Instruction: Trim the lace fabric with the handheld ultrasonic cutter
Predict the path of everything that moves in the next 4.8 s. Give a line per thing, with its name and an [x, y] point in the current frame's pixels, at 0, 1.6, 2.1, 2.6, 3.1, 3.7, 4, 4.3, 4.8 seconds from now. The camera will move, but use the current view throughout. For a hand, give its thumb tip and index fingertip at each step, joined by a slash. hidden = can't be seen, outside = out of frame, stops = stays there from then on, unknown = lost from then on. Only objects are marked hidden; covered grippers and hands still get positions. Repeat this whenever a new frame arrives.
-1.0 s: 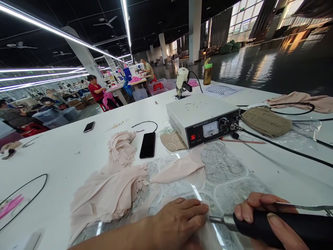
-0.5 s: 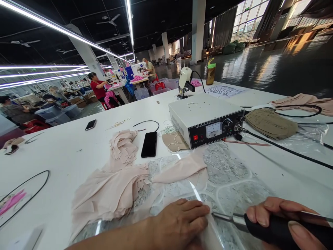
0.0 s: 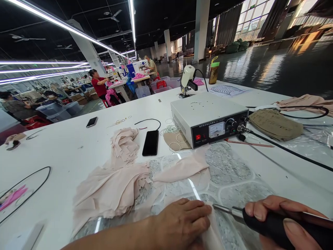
black handheld ultrasonic cutter: [278, 228] hidden [293, 241] [296, 240] outside outside outside hidden hidden
left hand: outside/[207, 224] outside/[216, 225] outside/[216, 225] outside/[213, 221] outside/[213, 225] outside/[212, 226] outside/[215, 230] outside/[216, 232] outside/[213, 240]

